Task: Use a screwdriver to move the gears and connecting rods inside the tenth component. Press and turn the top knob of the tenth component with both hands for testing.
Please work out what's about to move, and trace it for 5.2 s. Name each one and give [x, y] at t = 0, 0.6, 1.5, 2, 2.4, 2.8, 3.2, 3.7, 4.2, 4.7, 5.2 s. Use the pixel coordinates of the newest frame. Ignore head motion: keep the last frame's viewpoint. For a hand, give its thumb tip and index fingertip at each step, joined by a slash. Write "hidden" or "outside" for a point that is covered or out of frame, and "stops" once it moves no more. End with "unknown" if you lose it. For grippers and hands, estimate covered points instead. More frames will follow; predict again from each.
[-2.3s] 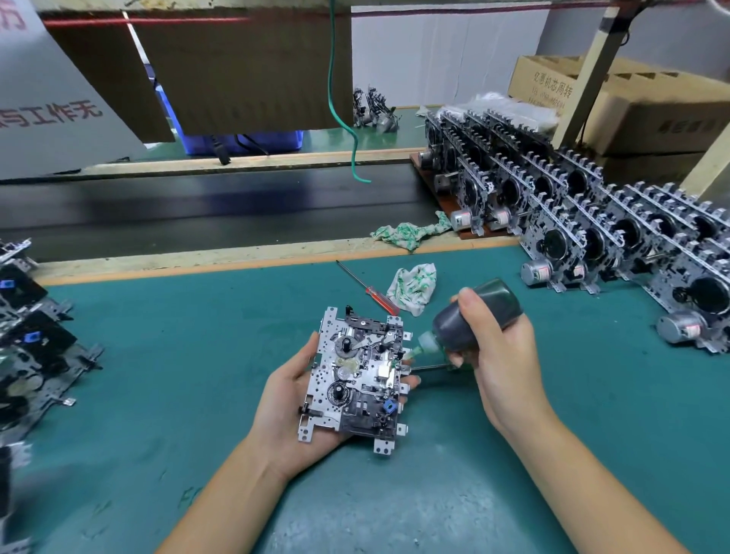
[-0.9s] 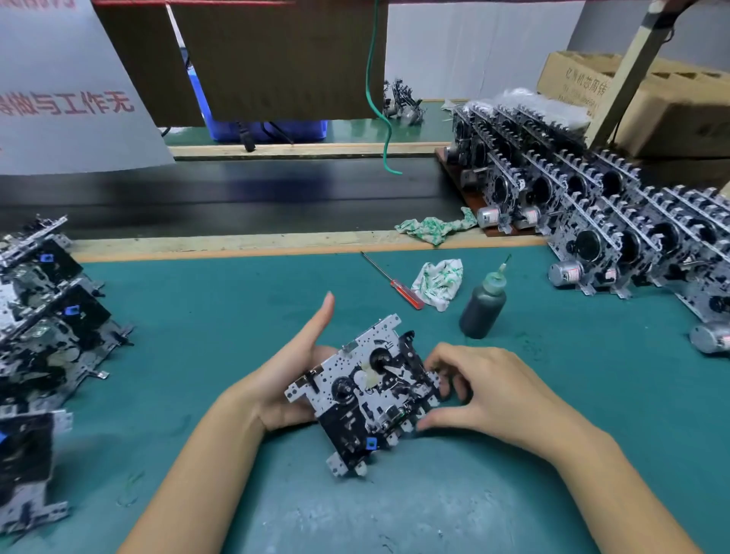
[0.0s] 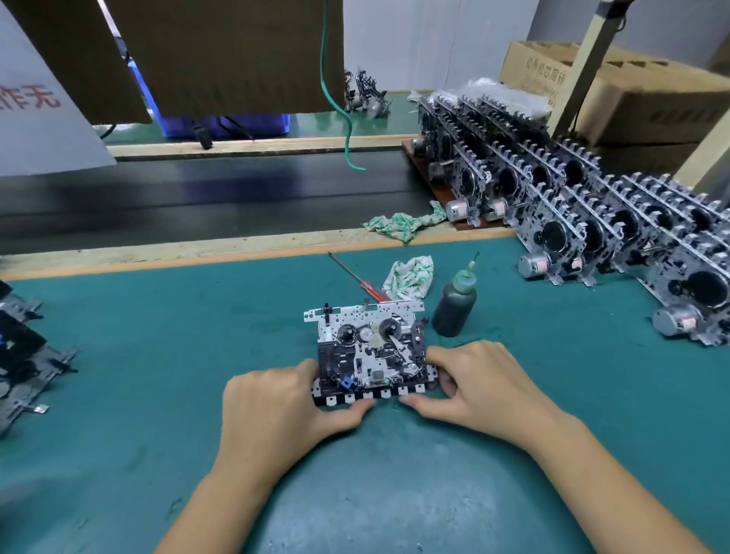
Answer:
metal cassette mechanism with motor: [372, 354] [372, 351] [376, 357] [379, 356] [380, 358] [381, 357] [379, 354] [378, 356] [361, 352] [345, 349] [363, 350]
left hand: [368, 399]/[301, 412] [368, 392]/[305, 409] [357, 396]/[299, 414] [361, 396]/[302, 413] [377, 404]/[307, 414] [385, 429]/[316, 416] [381, 417]/[313, 414] [376, 404]/[308, 414] [303, 311]/[279, 374] [301, 313]/[280, 357] [345, 330]/[357, 302]
right hand: [401, 402]/[451, 387] [400, 412]/[446, 386] [413, 409]/[453, 388] [412, 407]/[458, 392] [407, 407]/[456, 393] [406, 403]/[453, 388] [401, 398]/[444, 379] [404, 406]/[451, 394] [416, 324]/[422, 385] [407, 340]/[427, 358] [368, 355]/[374, 320]

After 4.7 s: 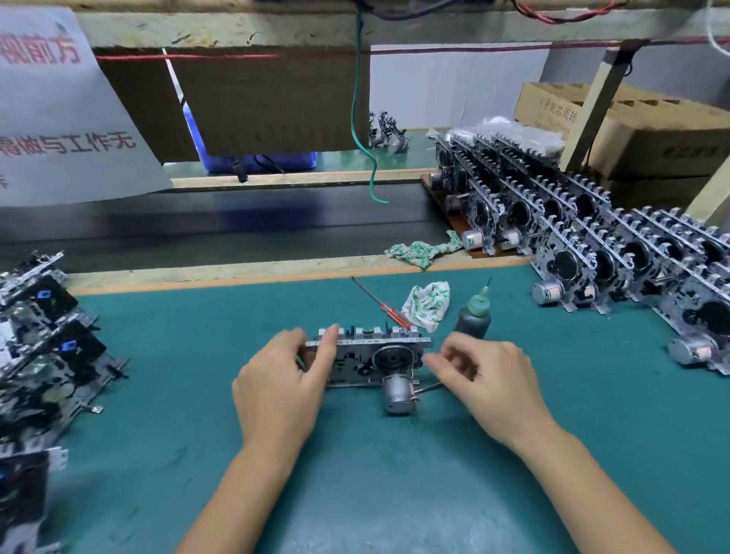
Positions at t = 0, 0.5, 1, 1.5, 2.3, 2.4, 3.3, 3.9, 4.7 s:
metal cassette mechanism with motor: [368, 363] [384, 366] [388, 362] [386, 361] [383, 365] [385, 364] [385, 368] [382, 370] [370, 368]
left hand: [331, 329]/[309, 370] [369, 346]/[379, 321] [377, 352]/[388, 323] [392, 361]/[390, 324] [382, 353]/[384, 324] [384, 355]/[386, 323] [384, 362]/[390, 330] [384, 362]/[390, 329] [330, 339]/[334, 337]
right hand: [425, 356]/[443, 375] [389, 371]/[394, 338] [390, 367]/[393, 338] [390, 365]/[390, 336] [399, 376]/[414, 370] [401, 375]/[413, 367] [384, 377]/[383, 346] [403, 387]/[405, 371] [353, 337]/[393, 330]

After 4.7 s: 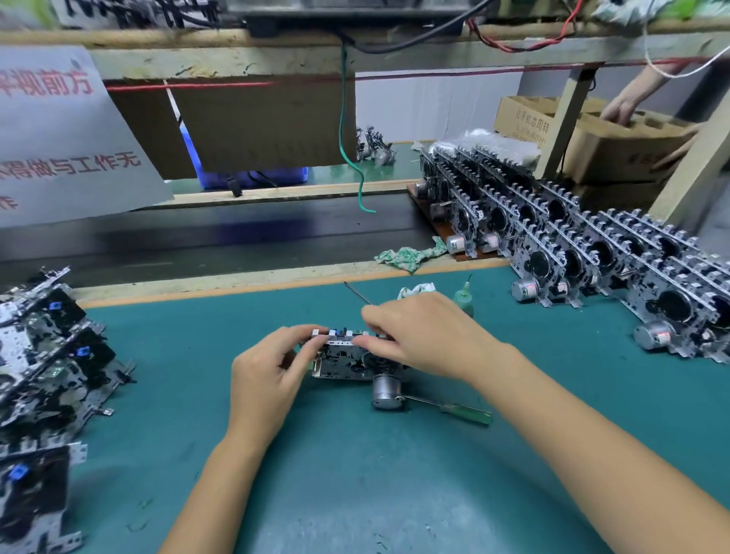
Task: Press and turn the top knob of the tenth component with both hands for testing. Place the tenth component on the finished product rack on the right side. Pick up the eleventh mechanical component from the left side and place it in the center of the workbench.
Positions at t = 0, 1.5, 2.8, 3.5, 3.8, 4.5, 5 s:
metal cassette mechanism with motor: [363, 361] [651, 320] hidden [619, 318] stops
metal cassette mechanism with motor: hidden hidden [58, 521] [380, 383] [386, 388] stops
left hand: [326, 335]/[329, 333] [592, 328]/[607, 265] [57, 526]/[48, 482] [391, 432]/[378, 372] [386, 457]/[378, 339] [385, 452]/[374, 334] [379, 451]/[371, 334]
right hand: [347, 332]/[382, 325] [629, 277]/[666, 274] [110, 452]/[122, 453] [431, 404]/[428, 395] [440, 411]/[440, 381] [458, 410]/[422, 365] [402, 454]/[378, 330]

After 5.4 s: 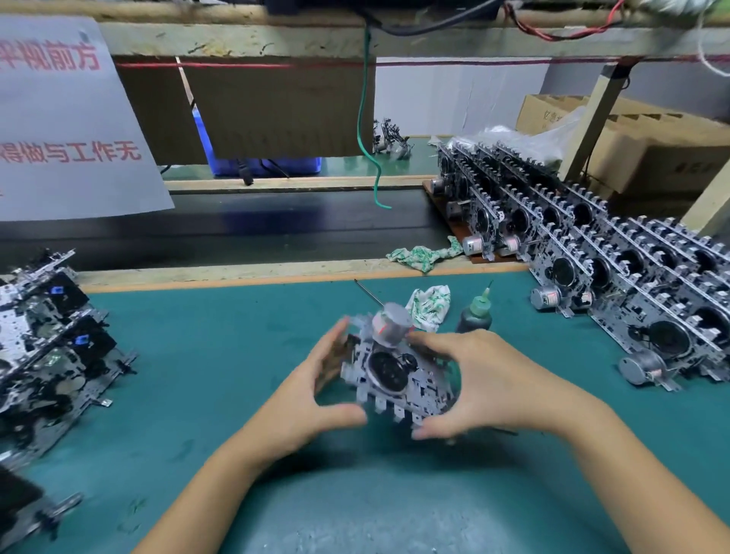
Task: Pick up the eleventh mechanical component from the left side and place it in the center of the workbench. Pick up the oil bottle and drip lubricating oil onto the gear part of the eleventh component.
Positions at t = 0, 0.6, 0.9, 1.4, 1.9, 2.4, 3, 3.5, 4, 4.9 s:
metal cassette mechanism with motor: [396, 371] [338, 366] [351, 379] [358, 387] [360, 387] [363, 387] [361, 380] [345, 370] [365, 386] [365, 387]
dark oil bottle with green nozzle: [477, 314] [477, 314] [477, 314] [477, 314] [477, 314] [477, 314] [477, 314] [477, 314] [469, 316] [474, 338]
green-handled screwdriver: [500, 431] [500, 431] [454, 395] [448, 431] [455, 432] [466, 431] [466, 431] [458, 411] stops
left hand: [380, 417]/[359, 321] [284, 308]/[375, 326] [307, 326]/[382, 348] [330, 328]/[392, 362] [330, 329]/[392, 363] [337, 330]/[391, 363] [323, 324]/[389, 360] [296, 321]/[369, 340] [333, 338]/[396, 357] [337, 338]/[397, 357]
right hand: [410, 435]/[395, 355] [410, 399]/[419, 378] [421, 370]/[434, 378] [387, 386]/[408, 429] [388, 389]/[419, 437] [387, 387]/[447, 433] [401, 375]/[436, 435] [464, 320]/[482, 313] [468, 321]/[471, 314] [472, 312]/[468, 346]

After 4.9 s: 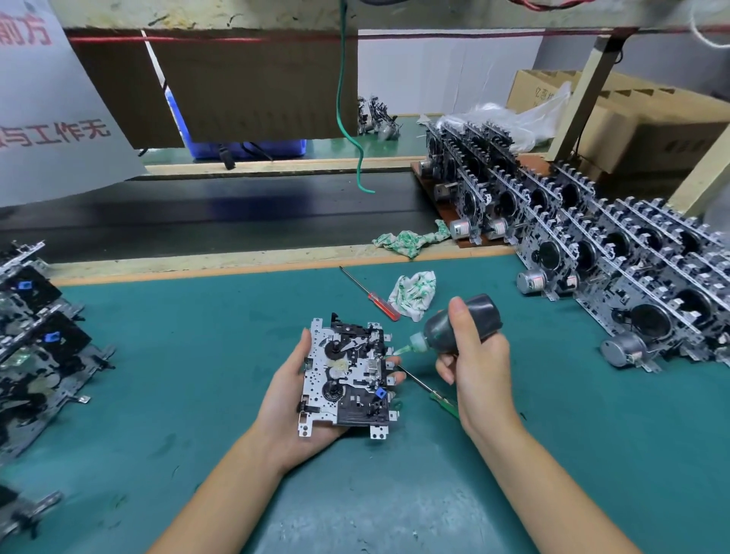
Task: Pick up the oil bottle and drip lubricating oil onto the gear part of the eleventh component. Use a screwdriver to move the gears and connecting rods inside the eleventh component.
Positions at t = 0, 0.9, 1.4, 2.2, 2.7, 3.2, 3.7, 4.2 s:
metal cassette mechanism with motor: [348, 377] [348, 377] [350, 377] [380, 409] stops
left hand: [319, 328]/[380, 346] [317, 328]/[379, 345] [310, 319]/[383, 348] [323, 328]/[371, 388] [387, 490]/[330, 483] [375, 470]/[308, 465] [377, 490]/[315, 461] [365, 465]/[307, 469]
right hand: [453, 301]/[450, 334] [441, 308]/[434, 321] [433, 329]/[454, 300] [415, 452]/[441, 404] [411, 445]/[445, 427] [406, 448]/[450, 436] stops

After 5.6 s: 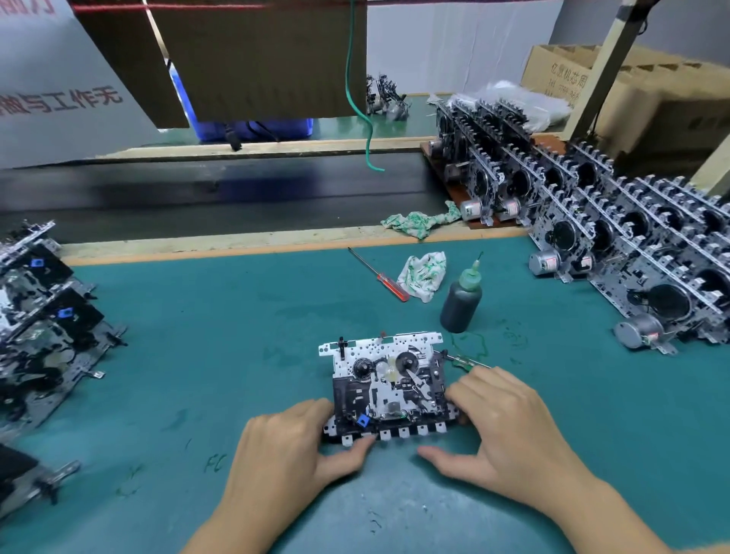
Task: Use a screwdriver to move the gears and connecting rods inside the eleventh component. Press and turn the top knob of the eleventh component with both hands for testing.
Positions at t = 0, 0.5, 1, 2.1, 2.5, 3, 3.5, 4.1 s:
metal cassette mechanism with motor: [388, 386] [388, 390] [389, 388] [388, 363] [396, 365] stops
left hand: [370, 437]/[318, 448] [384, 439]/[314, 446] [397, 473]/[333, 450] [349, 322]/[359, 314] [390, 339]/[418, 325] [390, 340]/[416, 333] [394, 336]/[425, 328] [394, 334]/[420, 329]
right hand: [417, 439]/[464, 418] [413, 446]/[466, 429] [414, 434]/[462, 421] [411, 377]/[459, 364] [407, 369]/[411, 337] [403, 370]/[405, 339] [404, 370]/[404, 338] [433, 384]/[442, 367]

